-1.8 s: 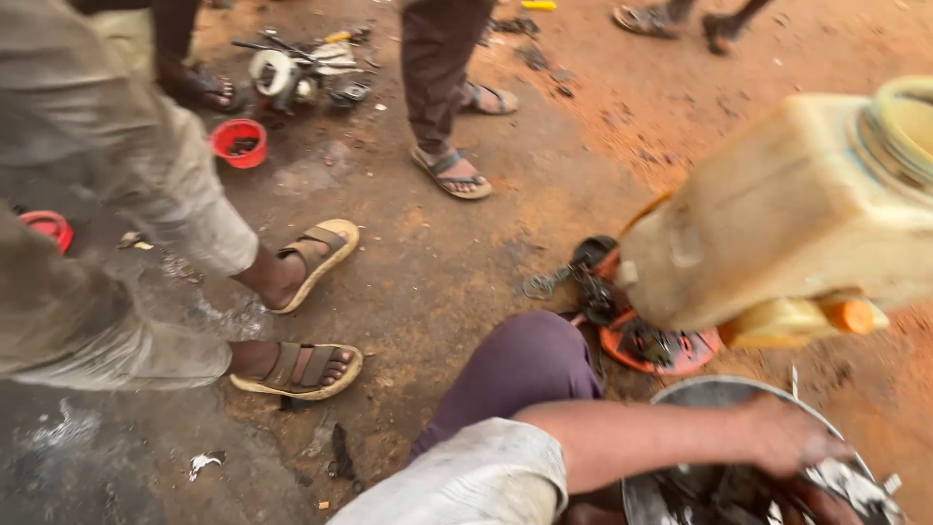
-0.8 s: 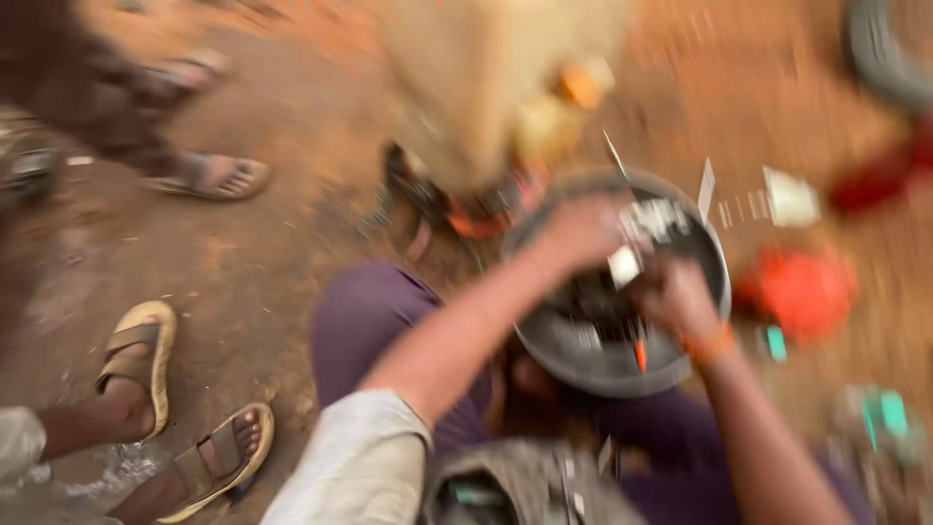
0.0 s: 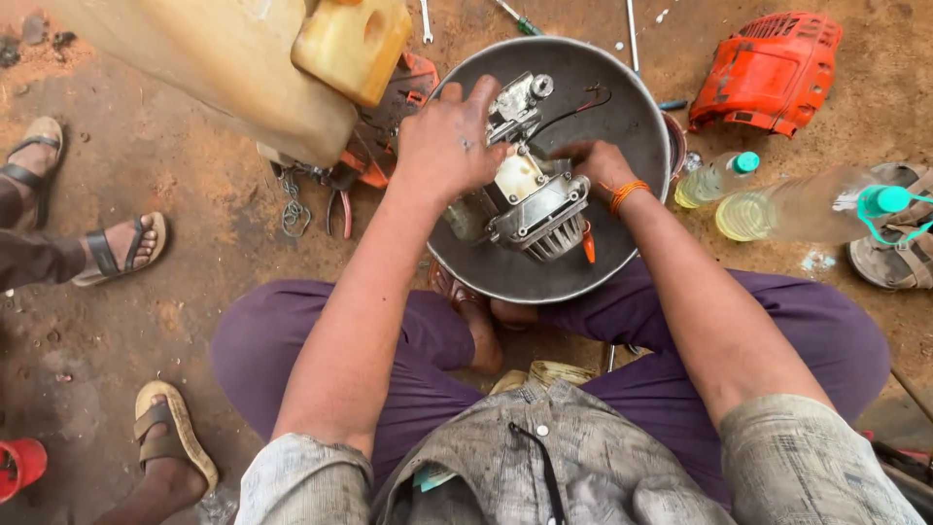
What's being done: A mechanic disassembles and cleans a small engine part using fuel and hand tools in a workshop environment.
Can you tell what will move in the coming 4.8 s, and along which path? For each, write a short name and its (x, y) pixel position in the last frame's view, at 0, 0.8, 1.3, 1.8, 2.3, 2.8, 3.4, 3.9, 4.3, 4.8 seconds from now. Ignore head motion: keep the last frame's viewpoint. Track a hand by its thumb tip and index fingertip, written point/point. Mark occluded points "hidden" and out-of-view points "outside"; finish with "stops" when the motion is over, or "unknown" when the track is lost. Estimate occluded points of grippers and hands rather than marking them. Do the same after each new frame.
small metal engine block: (518, 182) (518, 186) (520, 184) (506, 192) (517, 188) (503, 202) (486, 193) (492, 186) (495, 180) (502, 159)
small cleaning brush: hidden (547, 143) (549, 157) (558, 131) (571, 94) (534, 152) (546, 171) (518, 180) (525, 170) (552, 163)
left hand: (505, 152)/(488, 86) (498, 147)/(480, 82) (508, 152)/(502, 88) (493, 181)/(506, 118) (545, 227)/(575, 192) (492, 223)/(532, 200) (476, 224)/(527, 192) (494, 143)/(474, 76) (479, 132)/(432, 100) (489, 131)/(433, 73)
right hand: (560, 177)/(550, 157) (546, 145)/(547, 126) (555, 162)/(557, 140) (541, 190)/(532, 178) (568, 116)/(572, 101) (544, 157)/(529, 150) (563, 167)/(545, 152) (506, 178)/(509, 163) (519, 174)/(522, 169) (540, 171)/(544, 144)

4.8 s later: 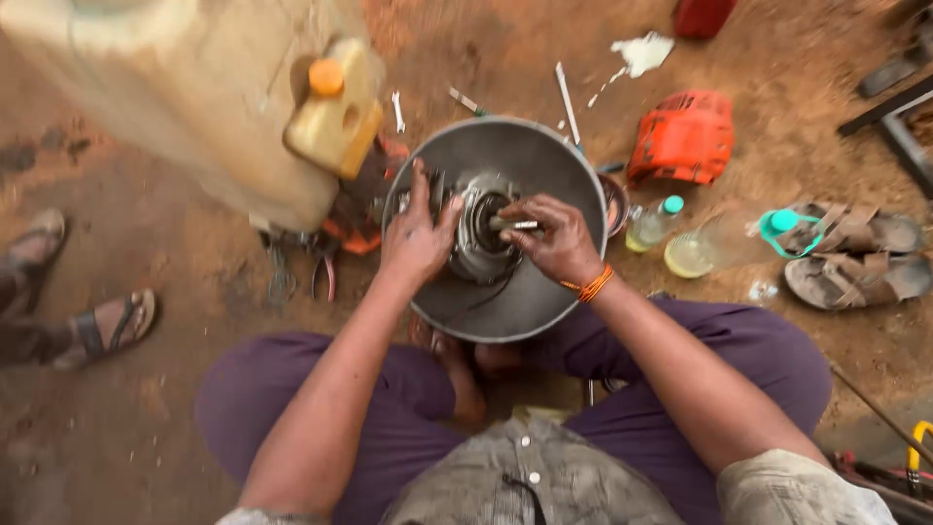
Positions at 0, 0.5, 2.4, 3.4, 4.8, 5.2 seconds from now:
small metal engine block: (474, 226) (469, 233) hidden (448, 248) stops
small cleaning brush: (516, 225) (498, 241) hidden (540, 192) (551, 208) (538, 233)
left hand: (459, 203)/(409, 160) (460, 204)/(420, 188) (421, 386)/(441, 305) (338, 508)/(358, 367) outside (404, 365)/(377, 297)
right hand: (506, 232)/(507, 210) (503, 230)/(495, 222) (555, 194)/(555, 194) (545, 191)/(539, 187) (547, 207)/(552, 194) (546, 236)/(545, 219)

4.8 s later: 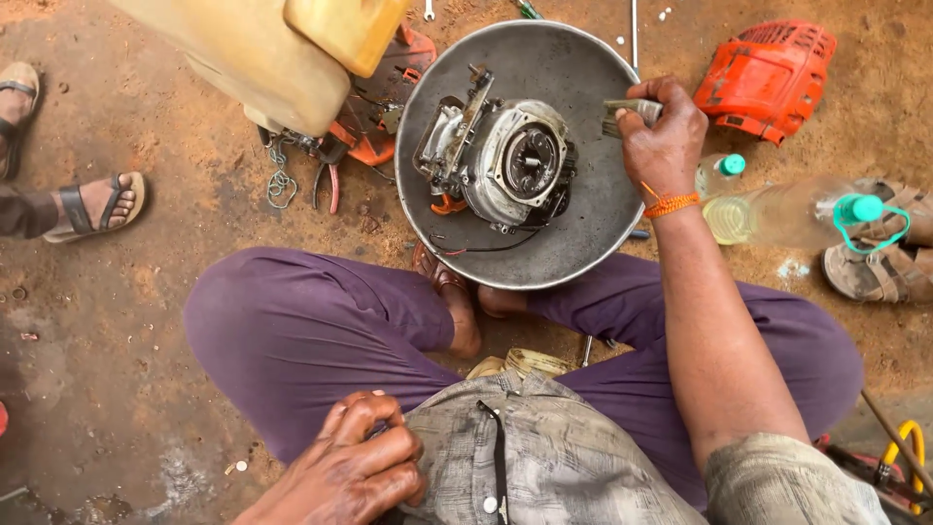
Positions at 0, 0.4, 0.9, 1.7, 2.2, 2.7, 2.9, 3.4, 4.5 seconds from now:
small metal engine block: (503, 157) (503, 157) (523, 151) (530, 125) (520, 129) (516, 133) (520, 126) (518, 139) (526, 134)
small cleaning brush: (630, 115) (597, 145) (589, 159) (635, 117) (610, 129) (583, 167) (583, 173) (583, 187) (590, 154)
left hand: (405, 517)/(405, 489) (455, 285)/(427, 196) (502, 91)/(469, 86) (481, 86)/(468, 88) (479, 81)/(467, 107) (484, 74)/(465, 97) (486, 72)/(466, 93) (485, 67)/(464, 92) (501, 86)/(466, 106)
right hand: (626, 113)/(636, 97) (607, 150)/(609, 129) (586, 168)/(589, 149) (643, 128)/(652, 115) (604, 146)/(610, 138) (594, 165)/(595, 160) (599, 156)/(597, 157) (580, 178)/(591, 166) (591, 154)/(605, 140)

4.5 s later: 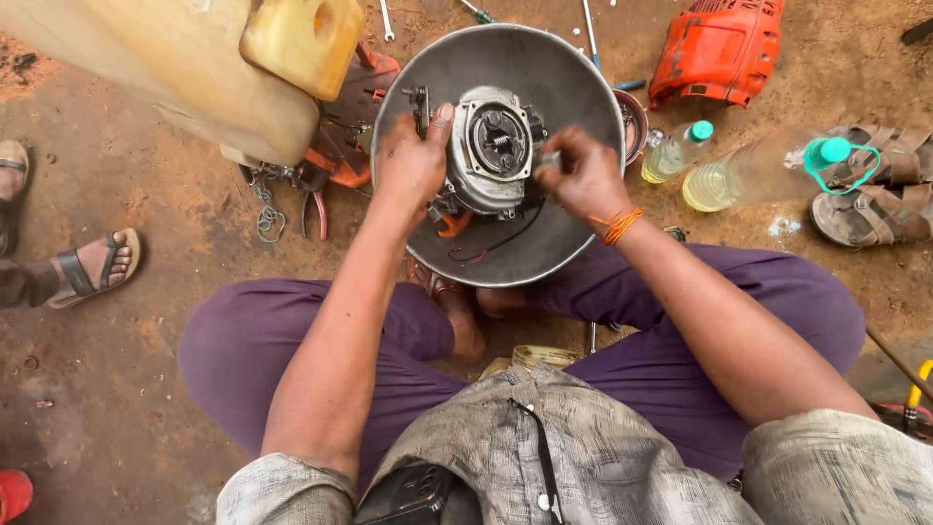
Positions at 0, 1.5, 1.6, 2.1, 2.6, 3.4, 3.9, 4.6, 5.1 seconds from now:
small metal engine block: (484, 150) (486, 148) (490, 153) (477, 153) (460, 160) (550, 193) (540, 186) (527, 175) (509, 149)
small cleaning brush: (547, 159) hidden hidden hidden (521, 177) hidden hidden (610, 151) (570, 162)
left hand: (448, 109)/(424, 133) (452, 130)/(424, 137) (454, 129)/(425, 134) (454, 130)/(410, 138) (438, 129)/(398, 146) (477, 144)/(444, 149) unknown
right hand: (548, 159)/(558, 144) (540, 196)/(526, 177) (543, 210)/(526, 190) (547, 196)/(546, 179) (521, 182)/(516, 166) unknown

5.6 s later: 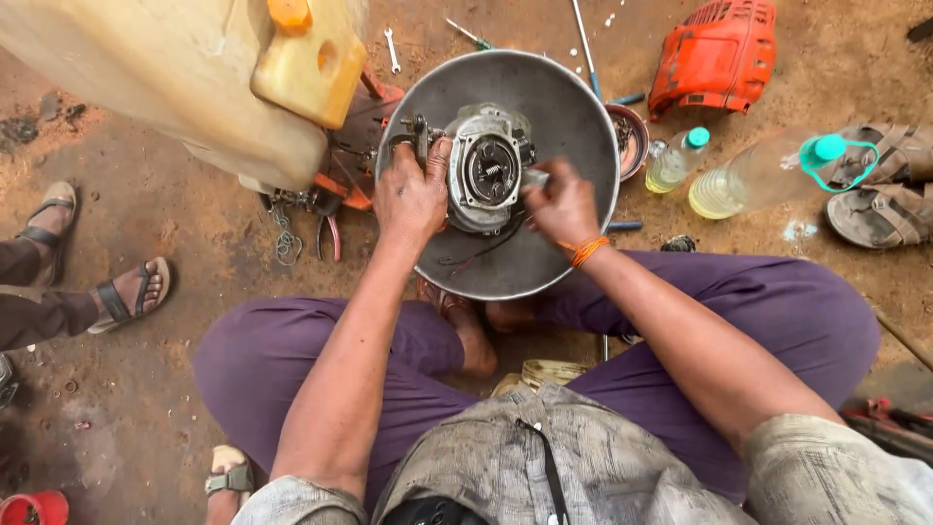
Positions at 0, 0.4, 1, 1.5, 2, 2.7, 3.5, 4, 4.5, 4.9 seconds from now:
small metal engine block: (478, 168) (467, 171) (469, 164) (470, 163) (471, 161) (474, 168) (473, 162) (476, 160) (478, 165) (460, 158)
small cleaning brush: (534, 178) (535, 168) (509, 216) (527, 178) (531, 179) (537, 179) (522, 189) (532, 189) (513, 214) (516, 201)
left hand: (445, 140)/(415, 158) (446, 161)/(406, 157) (454, 157)/(413, 151) (453, 154)/(415, 159) (449, 151)/(410, 151) (452, 148)/(413, 149) (453, 144)/(413, 144) (454, 146)/(416, 143) (450, 145)/(420, 149) (435, 147)/(407, 154)
right hand: (528, 182)/(534, 165) (523, 176)/(529, 163) (517, 218)/(520, 204) (514, 201)/(522, 184) (536, 212)/(540, 208) (527, 192)/(530, 176) (525, 195)/(526, 190) (522, 197)/(523, 184) (510, 214)/(518, 200) (528, 212)/(522, 207)

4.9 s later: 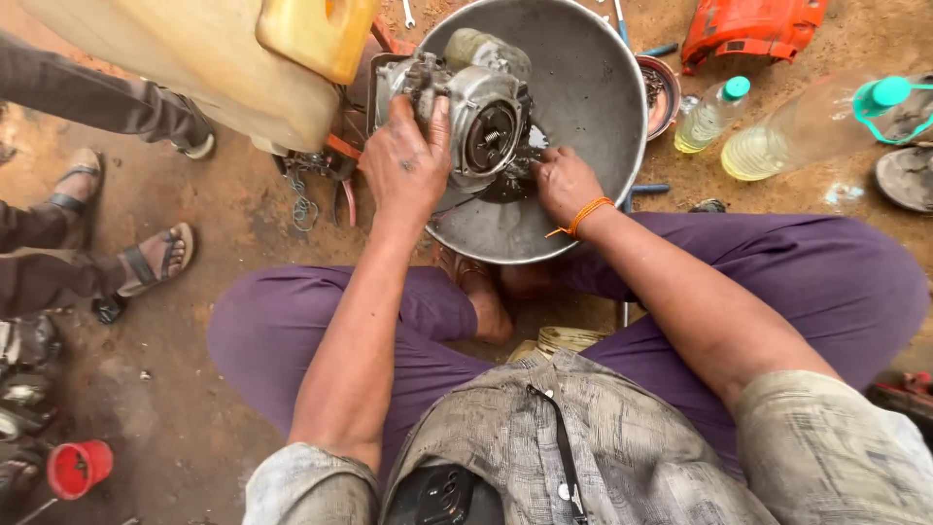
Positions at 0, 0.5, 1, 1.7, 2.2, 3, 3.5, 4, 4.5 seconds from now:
small metal engine block: (469, 114) (459, 108) (461, 107) (479, 113) (482, 125) (482, 124) (476, 125) (476, 116) (454, 151)
small cleaning brush: (531, 160) (530, 129) (523, 150) (528, 147) (517, 186) (519, 181) hidden hidden hidden
left hand: (442, 102)/(413, 111) (420, 92)/(394, 119) (428, 95)/(393, 104) (451, 93)/(416, 100) (447, 101)/(416, 113) (440, 90)/(410, 115) (442, 90)/(410, 114) (431, 94)/(396, 121) (454, 138)/(457, 115)
right hand: (543, 172)/(536, 167) (514, 145)/(518, 132) (535, 170)/(531, 150) (522, 166)/(510, 148) (530, 175)/(522, 156) (521, 202)/(515, 193) (520, 183)/(528, 165) (507, 193)/(515, 187) (483, 215)/(485, 206)

